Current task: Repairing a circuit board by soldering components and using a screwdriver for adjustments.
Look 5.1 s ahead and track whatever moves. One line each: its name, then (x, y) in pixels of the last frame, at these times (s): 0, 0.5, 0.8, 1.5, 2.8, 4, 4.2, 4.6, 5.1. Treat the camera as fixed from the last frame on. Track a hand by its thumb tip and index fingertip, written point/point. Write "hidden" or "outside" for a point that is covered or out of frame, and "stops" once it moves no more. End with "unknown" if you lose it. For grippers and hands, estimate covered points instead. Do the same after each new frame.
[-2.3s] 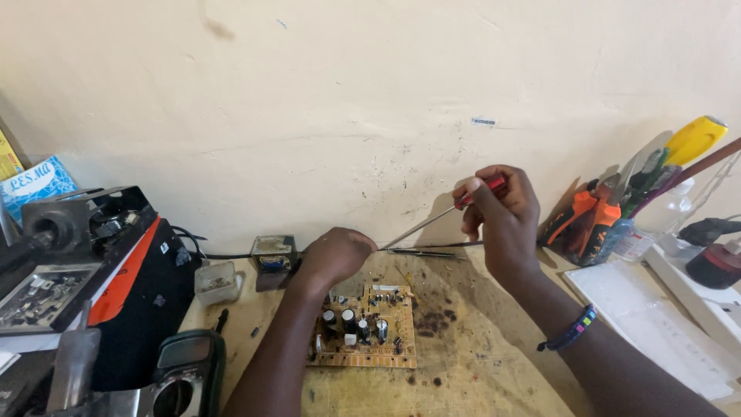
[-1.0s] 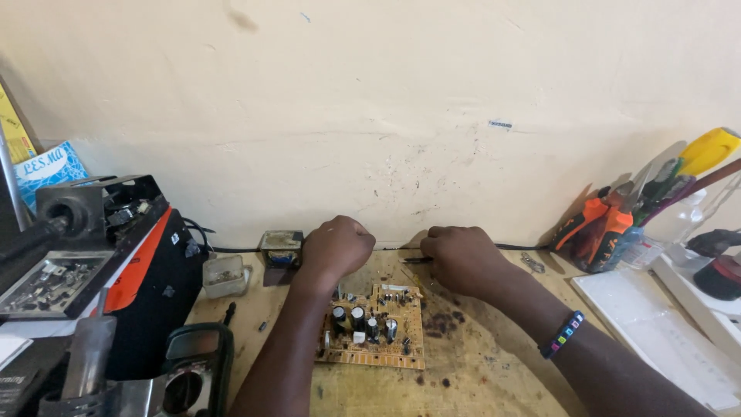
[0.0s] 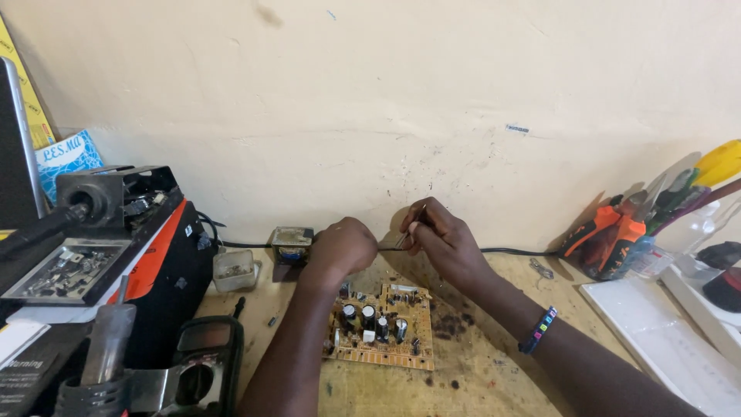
left hand: (368, 247)/(370, 247) (376, 247)/(382, 248) (388, 252)/(399, 251) (364, 241)/(370, 246) (365, 245)/(366, 247) stops
right hand: (417, 225)/(406, 222) (414, 226)/(408, 219) (413, 219)/(407, 214) (402, 228)/(407, 226) (406, 223)/(409, 223) (401, 230)/(404, 231) (403, 228)/(406, 228) (396, 232)/(400, 232) (405, 230)/(407, 231)

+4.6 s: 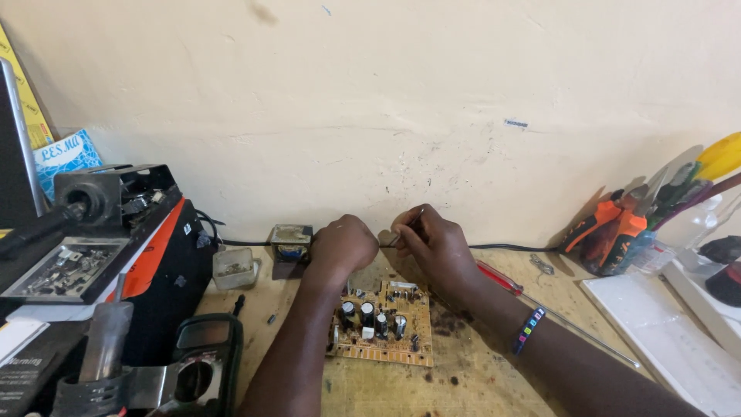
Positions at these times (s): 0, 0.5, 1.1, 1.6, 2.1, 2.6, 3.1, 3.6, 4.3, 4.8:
metal tweezers: (404, 231) (407, 230) (401, 233) (409, 230) (424, 225) (409, 234) (409, 233) (427, 231) (444, 267) (455, 290)
left hand: (365, 240)/(367, 248) (364, 242)/(364, 247) (368, 242)/(368, 249) (364, 246)/(365, 249) (374, 250)/(378, 248) (382, 263)/(384, 250) (386, 264)/(387, 250) (386, 264)/(390, 251) (382, 255)/(387, 262) (379, 252)/(381, 262)
right hand: (395, 228)/(399, 229) (404, 227)/(406, 228) (393, 232)/(397, 229) (402, 231)/(406, 232) (421, 221)/(419, 220) (405, 234)/(406, 232) (406, 233)/(408, 231) (416, 232)/(415, 233) (438, 274)/(441, 267) (493, 272)/(484, 268)

